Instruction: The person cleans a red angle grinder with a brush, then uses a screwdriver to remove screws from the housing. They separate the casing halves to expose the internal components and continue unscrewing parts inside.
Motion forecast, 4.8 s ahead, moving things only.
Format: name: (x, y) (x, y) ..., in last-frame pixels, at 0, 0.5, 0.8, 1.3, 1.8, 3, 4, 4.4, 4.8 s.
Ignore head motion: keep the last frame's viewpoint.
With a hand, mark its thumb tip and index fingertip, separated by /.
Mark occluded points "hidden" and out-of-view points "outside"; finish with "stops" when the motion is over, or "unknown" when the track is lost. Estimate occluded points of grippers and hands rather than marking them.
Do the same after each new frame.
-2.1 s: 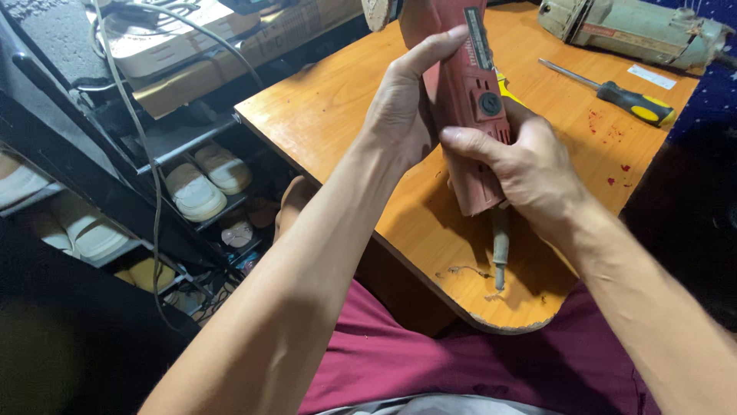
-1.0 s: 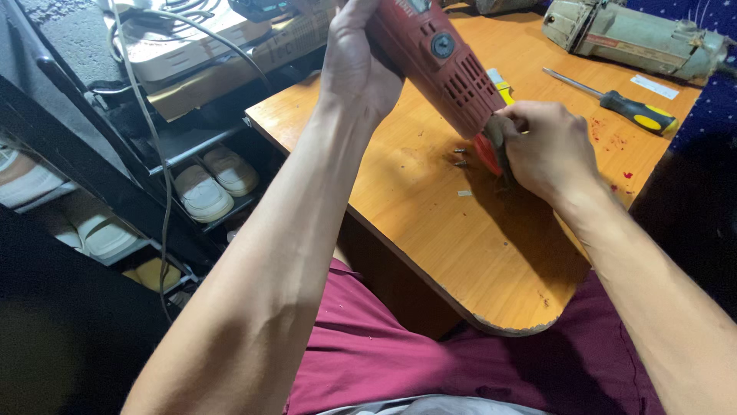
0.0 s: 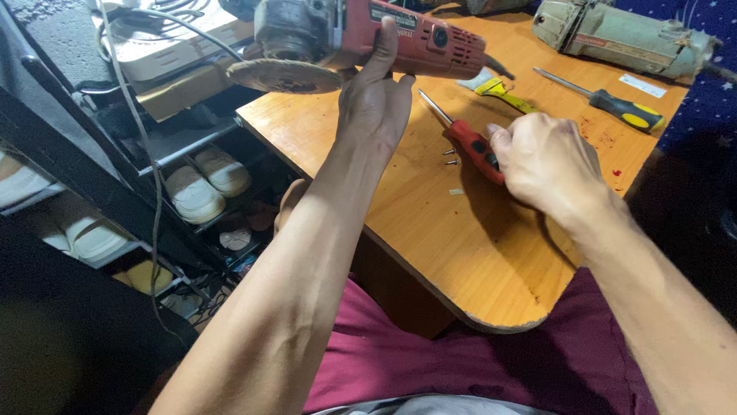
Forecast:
red angle grinder: (363, 37) (396, 54) (417, 49) (432, 56) (446, 69) (437, 106) (426, 98) stops
red-handled screwdriver: (465, 137) (502, 130) (488, 136) (487, 125) (517, 137) (534, 122) (517, 146) (571, 161) (584, 175)
left hand: (386, 36)/(358, 20) (429, 66)/(391, 63) (460, 65)/(454, 87) (460, 94)/(466, 111) (416, 93)/(437, 87) (397, 62)/(430, 76) (428, 63)/(429, 63) (425, 74)/(426, 57) (421, 72)/(423, 52)
right hand: (482, 124)/(504, 152) (512, 151)/(526, 151) (497, 114)/(477, 125) (482, 88)/(465, 91) (503, 63)/(461, 79) (490, 104)/(479, 129) (493, 127)/(481, 144) (550, 120)/(516, 143) (570, 124)/(534, 144)

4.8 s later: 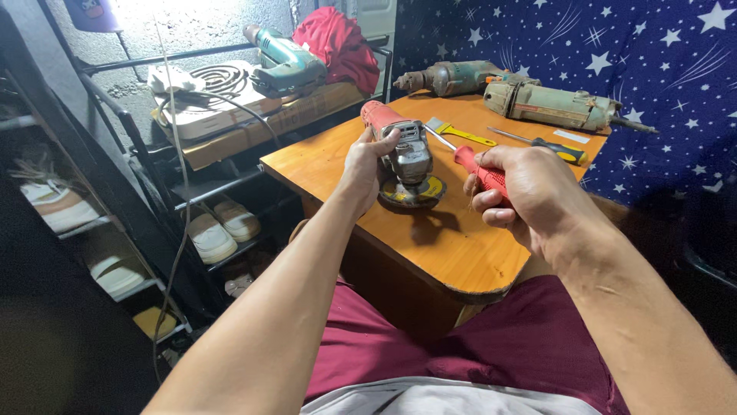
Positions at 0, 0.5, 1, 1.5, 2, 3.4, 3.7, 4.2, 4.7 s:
red-handled screwdriver: (468, 160) (462, 163) (464, 149) (466, 149) (465, 149) (464, 152) (477, 146) stops
left hand: (396, 132)/(397, 119) (396, 132)/(386, 108) (397, 135)/(395, 111) stops
right hand: (490, 155)/(472, 170) (482, 160)/(459, 168) (482, 144)/(469, 149) (484, 144)/(471, 151) (478, 141)/(469, 150) (458, 151)/(449, 150) (477, 125)/(462, 141) (481, 161)/(478, 138) (479, 160)/(482, 144)

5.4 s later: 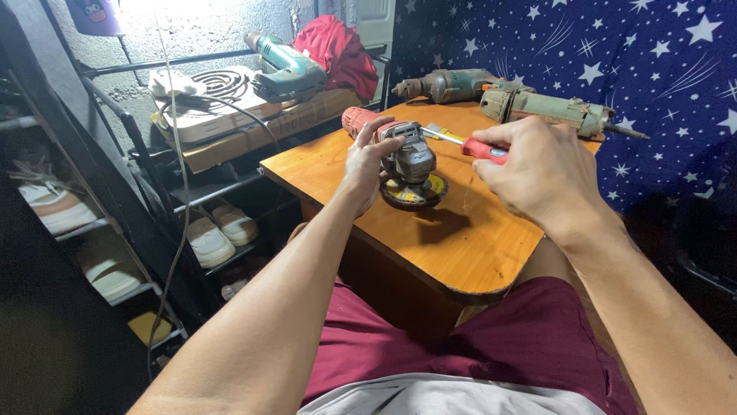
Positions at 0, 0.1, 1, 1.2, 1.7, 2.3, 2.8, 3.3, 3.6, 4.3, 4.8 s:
right hand: (482, 164)/(481, 144) (464, 155)/(475, 137) (506, 128)/(483, 156) (481, 141)/(478, 149) (493, 135)/(491, 158) (492, 138)/(493, 160) (471, 141)/(484, 134) (471, 139)/(483, 130) (487, 144)/(484, 152) (486, 142)/(484, 141) (487, 146)/(481, 160)

